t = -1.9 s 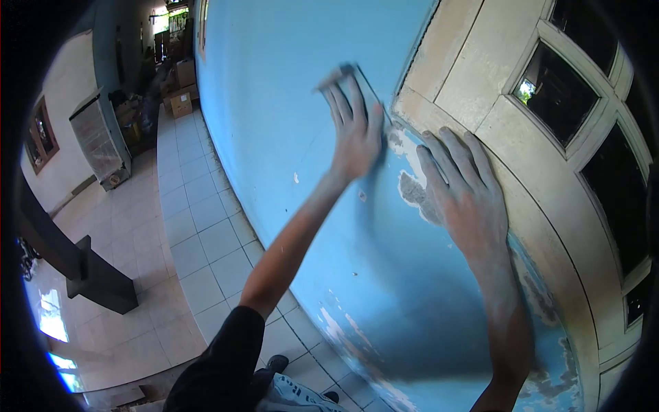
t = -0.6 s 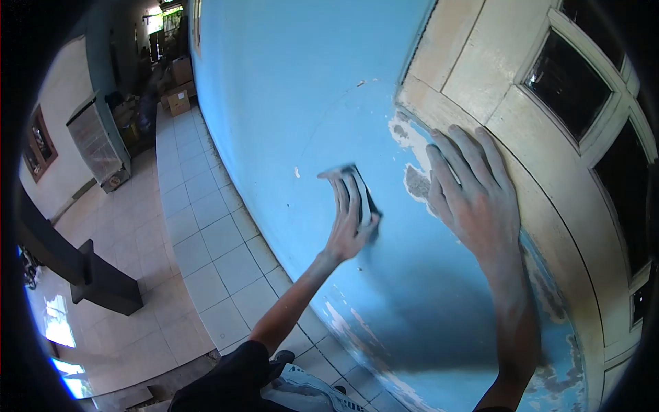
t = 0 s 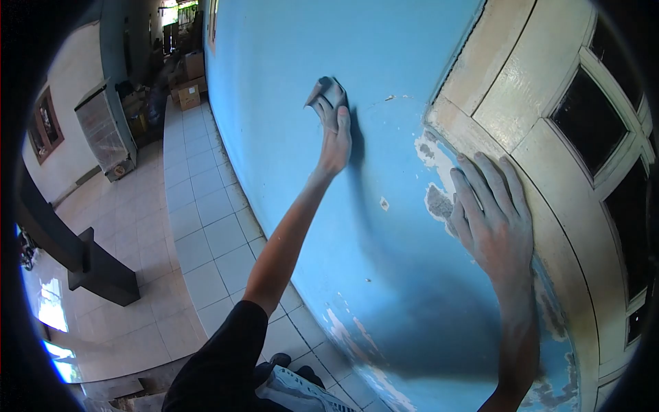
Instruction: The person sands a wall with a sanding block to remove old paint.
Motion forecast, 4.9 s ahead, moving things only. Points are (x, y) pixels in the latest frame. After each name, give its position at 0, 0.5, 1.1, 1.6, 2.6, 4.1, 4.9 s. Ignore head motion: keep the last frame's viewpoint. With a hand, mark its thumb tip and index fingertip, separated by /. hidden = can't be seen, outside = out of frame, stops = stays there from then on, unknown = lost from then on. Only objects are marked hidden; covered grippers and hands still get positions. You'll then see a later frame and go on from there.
gray sandpaper sanding block: (327, 96) (353, 120) (390, 125) (371, 131) (385, 138) (401, 137) (372, 104)
left hand: (349, 114)/(335, 92) (376, 147)/(364, 110) (413, 163)/(410, 122) (385, 169)/(386, 128) (397, 169)/(391, 119) (422, 159)/(419, 120) (399, 135)/(391, 98)
right hand: (460, 200)/(461, 174) (458, 199)/(459, 173) (457, 199)/(460, 174) (461, 202)/(460, 178) (456, 209)/(455, 184) (456, 206)/(461, 188) (457, 205)/(461, 186)

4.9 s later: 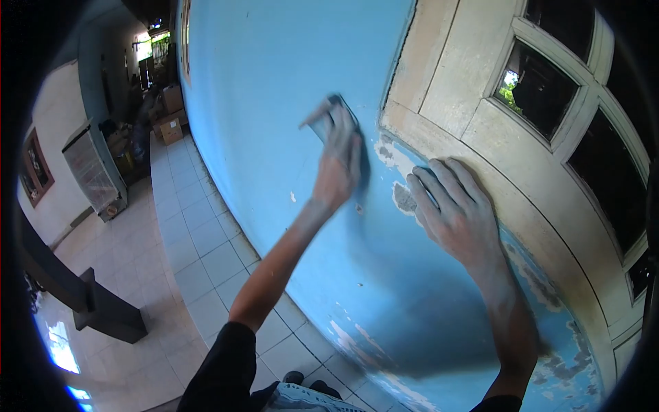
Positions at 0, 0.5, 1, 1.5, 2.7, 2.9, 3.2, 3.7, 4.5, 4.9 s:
gray sandpaper sanding block: (332, 119) (337, 159) (359, 175) (335, 193) (305, 211) (286, 210) (291, 202) (281, 198) (295, 202) (314, 216)
left hand: (360, 143)/(348, 111) (368, 186)/(348, 154) (376, 211)/(370, 167) (357, 224)/(354, 184) (317, 223)/(314, 204) (298, 212)/(292, 201) (302, 214)/(296, 198) (298, 213)/(295, 199) (311, 217)/(303, 198) (321, 227)/(317, 204)
right hand: (419, 198)/(420, 180) (420, 201)/(417, 180) (419, 201)/(417, 181) (417, 201)/(418, 182) (406, 197)/(402, 182) (393, 185)/(387, 172) (404, 184)/(391, 169) (412, 188)/(395, 172) (347, 196)/(336, 174) (330, 203)/(320, 185)

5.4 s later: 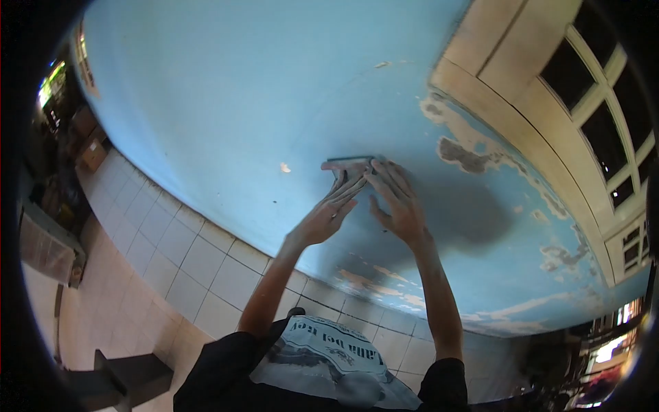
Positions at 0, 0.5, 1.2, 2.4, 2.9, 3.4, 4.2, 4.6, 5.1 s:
gray sandpaper sanding block: (352, 170) (411, 206) (452, 171) (415, 169) (415, 165) (436, 164) (432, 163) (422, 175) (406, 172)
left hand: (349, 195)/(351, 169) (359, 190)/(366, 173) (305, 80)/(303, 55) (310, 85)/(311, 61) stops
right hand: (376, 196)/(370, 173) (402, 219)/(403, 207) (424, 178)/(421, 158) (391, 184)/(386, 159) (375, 167)/(385, 151) (397, 175)/(393, 162) (393, 182)/(387, 167) (384, 190)/(381, 175) (372, 185)/(370, 170)

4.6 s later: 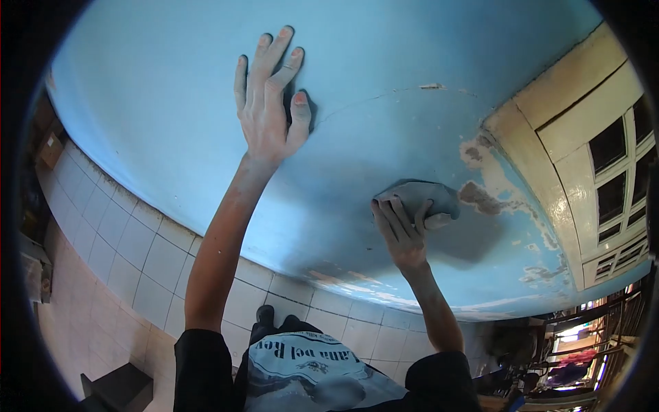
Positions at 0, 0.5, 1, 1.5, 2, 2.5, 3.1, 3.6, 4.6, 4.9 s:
gray sandpaper sanding block: (419, 203) (402, 198) (376, 205) (453, 208) (471, 219) (418, 209) (401, 201) (406, 205) (425, 210) (498, 229)
right hand: (373, 216)/(371, 200) (359, 210)/(359, 196) (346, 220)/(343, 206) (427, 202)/(453, 188) (414, 203)/(438, 188) (397, 209)/(414, 188) (379, 212)/(382, 188) (386, 218)/(391, 193) (409, 209)/(434, 187) (470, 211)/(497, 207)

